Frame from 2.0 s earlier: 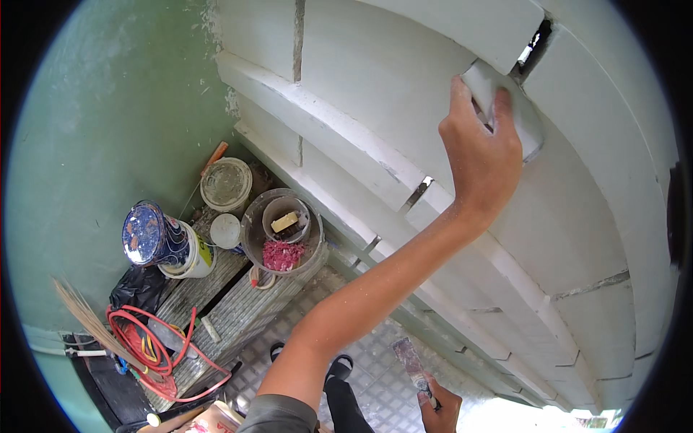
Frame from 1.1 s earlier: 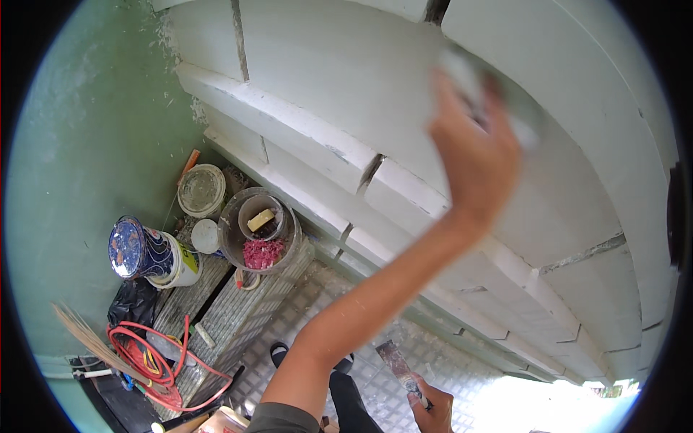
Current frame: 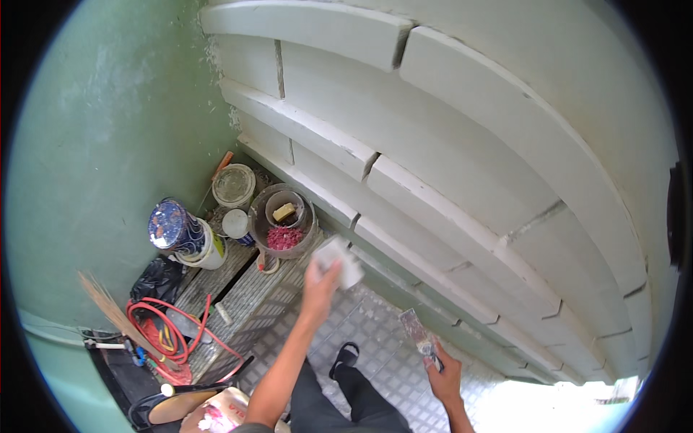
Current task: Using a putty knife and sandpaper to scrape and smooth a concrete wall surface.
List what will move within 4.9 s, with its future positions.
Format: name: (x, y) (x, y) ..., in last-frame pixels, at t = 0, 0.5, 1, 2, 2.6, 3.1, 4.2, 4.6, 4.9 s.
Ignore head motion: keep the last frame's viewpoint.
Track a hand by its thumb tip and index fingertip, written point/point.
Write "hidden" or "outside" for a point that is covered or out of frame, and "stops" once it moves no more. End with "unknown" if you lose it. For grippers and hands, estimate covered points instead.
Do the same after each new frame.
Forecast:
rolled white-grey sandpaper: (337, 263) (296, 388) outside (490, 205) (491, 174) (495, 176) (488, 163) (474, 150) (462, 138)
putty knife with black handle: (422, 341) (436, 369) (453, 373) (517, 177) (507, 159) (512, 161) (507, 150) (489, 137) (476, 126)
left hand: (335, 261)/(335, 252) (302, 394)/(292, 392) outside (474, 205)/(481, 152) (474, 179)/(487, 123) (469, 174)/(486, 121) (465, 170)/(481, 118) (452, 158)/(462, 105) (442, 148)/(454, 96)
right hand: (424, 361)/(433, 339) (434, 380)/(439, 374) (455, 378)/(459, 381) (525, 213)/(527, 180) (522, 195)/(514, 159) (523, 192)/(515, 155) (521, 184)/(512, 151) (505, 172)/(494, 136) (496, 163)/(483, 126)

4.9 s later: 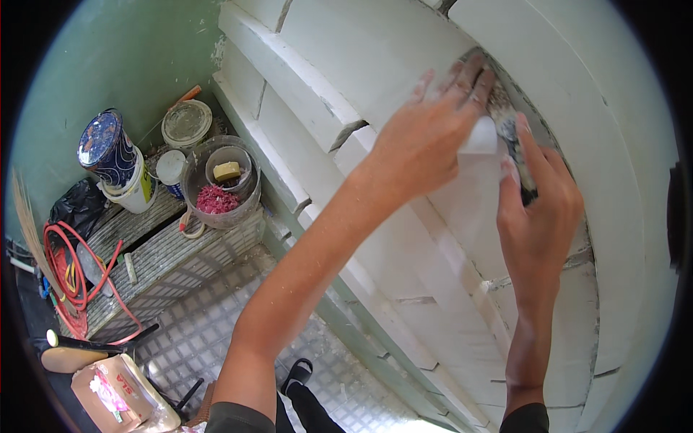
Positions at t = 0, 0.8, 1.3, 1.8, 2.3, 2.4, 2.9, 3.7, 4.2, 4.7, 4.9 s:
rolled white-grey sandpaper: (480, 137) (485, 157) (475, 133) (472, 127) (474, 144) (462, 110) (462, 138) (435, 77) (521, 217) (488, 152) (457, 110)
putty knife with black handle: (507, 126) (514, 141) (498, 116) (496, 111) (499, 129) (488, 97) (487, 124) (459, 65) (545, 199) (513, 138) (480, 94)
left hand: (446, 143)/(490, 81) (446, 140)/(485, 81) (439, 132)/(479, 72) (434, 126)/(474, 66) (431, 131)/(472, 71) (424, 119)/(465, 59) (424, 127)/(461, 65) (398, 106)/(441, 49) (494, 205)/(530, 154) (456, 148)/(487, 92) (422, 115)/(459, 54)
right hand: (518, 182)/(521, 125) (518, 180)/(520, 125) (511, 173)/(511, 116) (508, 164)/(508, 109) (500, 161)/(504, 112) (496, 149)/(498, 100) (491, 154)/(494, 107) (475, 125)/(473, 74) (545, 249)/(561, 204) (516, 180)/(519, 136) (493, 142)/(491, 97)

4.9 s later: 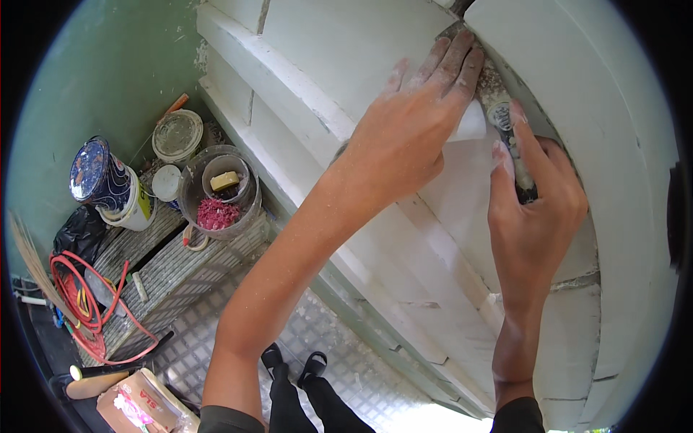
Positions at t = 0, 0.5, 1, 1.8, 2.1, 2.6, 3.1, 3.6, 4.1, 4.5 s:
rolled white-grey sandpaper: (470, 124) (519, 225) (469, 139) (477, 144) (501, 182) (400, 99) (447, 48) (475, 93) (499, 102) (502, 98)
putty knife with black handle: (497, 107) (548, 211) (500, 133) (506, 132) (529, 171) (482, 156) (392, 398) (399, 397) (407, 400) (406, 400)
left hand: (429, 128)/(473, 57) (485, 214)/(533, 158) (427, 150)/(486, 76) (433, 152)/(490, 76) (455, 178)/(509, 105) (379, 129)/(406, 57) (463, 63)/(435, 59) (453, 59)/(455, 88) (489, 72)/(483, 92) (493, 78)/(483, 80)
right hand: (510, 164)/(510, 114) (545, 264)/(564, 215) (507, 192)/(518, 140) (508, 192)/(522, 140) (526, 219)/(541, 168) (478, 220)/(493, 176) (397, 414)/(403, 406) (404, 413)/(408, 406) (414, 413)/(416, 409) (413, 413)/(416, 411)

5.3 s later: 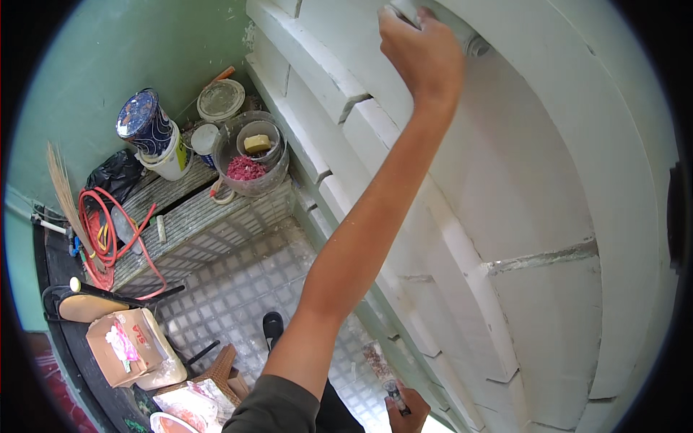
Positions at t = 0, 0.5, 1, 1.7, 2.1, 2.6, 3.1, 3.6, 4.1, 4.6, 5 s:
rolled white-grey sandpaper: (446, 24) (523, 113) (519, 120) (255, 369) (284, 369) (447, 355) (539, 282) (537, 293) (542, 284) (539, 269) (534, 283)
putty knife with black handle: (387, 378) (381, 377) (381, 387) (396, 418) (400, 408) (535, 317) (566, 274) (569, 281) (575, 276) (569, 270) (564, 278)
left hand: (431, 21)/(427, 34) (483, 66)/(475, 77) (520, 109)/(506, 119) (239, 362)/(249, 352) (290, 371)/(285, 368) (447, 347)/(474, 317) (518, 271)/(570, 221) (519, 276)/(566, 230) (518, 271)/(573, 220) (517, 256)/(568, 207) (511, 269)/(567, 222)
right hand: (389, 398)/(394, 393) (386, 395)/(391, 393) (381, 406)/(389, 393) (393, 416)/(396, 416) (391, 415)/(400, 413) (513, 361)/(540, 321) (558, 314)/(575, 273) (562, 325)/(583, 285) (562, 320)/(585, 277) (558, 311)/(579, 268) (555, 316)/(578, 275)

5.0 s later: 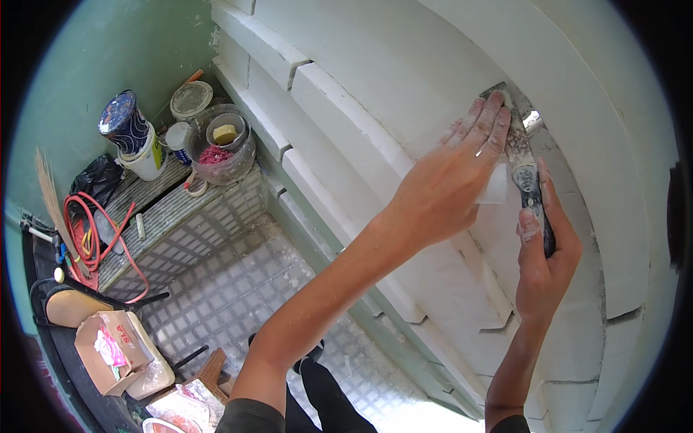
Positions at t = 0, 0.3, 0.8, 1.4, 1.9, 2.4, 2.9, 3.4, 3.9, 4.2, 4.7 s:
rolled white-grey sandpaper: (493, 186) (498, 169) (503, 182) (492, 158) (500, 177) (487, 189) (469, 124) (485, 174) (487, 181) (482, 172) (481, 181)
putty knife with black handle: (524, 171) (530, 154) (530, 162) (518, 139) (523, 151) (516, 166) (486, 98) (517, 162) (512, 166) (510, 149) (506, 165)
left hand: (466, 182)/(503, 110) (471, 165)/(503, 96) (472, 177)/(503, 106) (468, 152)/(488, 84) (463, 164)/(496, 105) (451, 180)/(493, 115) (435, 131)/(460, 59) (460, 170)/(496, 101) (451, 175)/(493, 104) (449, 159)/(485, 88) (457, 175)/(492, 111)
right hand: (528, 214)/(538, 165) (531, 189)/(538, 144) (536, 205)/(544, 157) (526, 177)/(532, 130) (528, 193)/(536, 148) (524, 210)/(533, 162) (494, 147)/(503, 107) (522, 208)/(531, 156) (515, 205)/(525, 158) (511, 186)/(520, 142) (512, 210)/(521, 165)

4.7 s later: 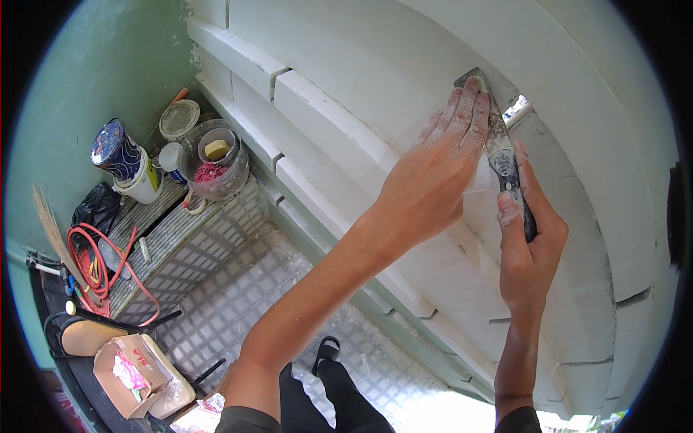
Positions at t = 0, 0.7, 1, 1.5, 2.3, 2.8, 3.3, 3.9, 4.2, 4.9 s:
rolled white-grey sandpaper: (476, 174) (486, 173) (470, 129) (477, 133) (485, 161) (472, 128) (511, 203) (505, 193) (454, 129) (378, 23)
putty knife with black handle: (500, 155) (510, 155) (484, 101) (496, 106) (503, 132) (483, 97) (532, 174) (526, 162) (474, 102) (400, 366)
left hand: (452, 170)/(480, 101) (454, 171)/(486, 93) (444, 129)/(455, 56) (448, 134)/(460, 64) (459, 157)/(476, 82) (449, 137)/(457, 66) (478, 194)/(514, 123) (468, 185)/(507, 113) (431, 135)/(454, 66) (362, 9)/(327, 13)
right hand: (510, 201)/(516, 153) (515, 198)/(526, 146) (499, 152)/(500, 109) (511, 159)/(514, 113) (518, 178)/(524, 128) (501, 147)/(502, 101) (538, 219)/(544, 169) (537, 212)/(539, 162) (493, 152)/(493, 106) (409, 391)/(413, 366)

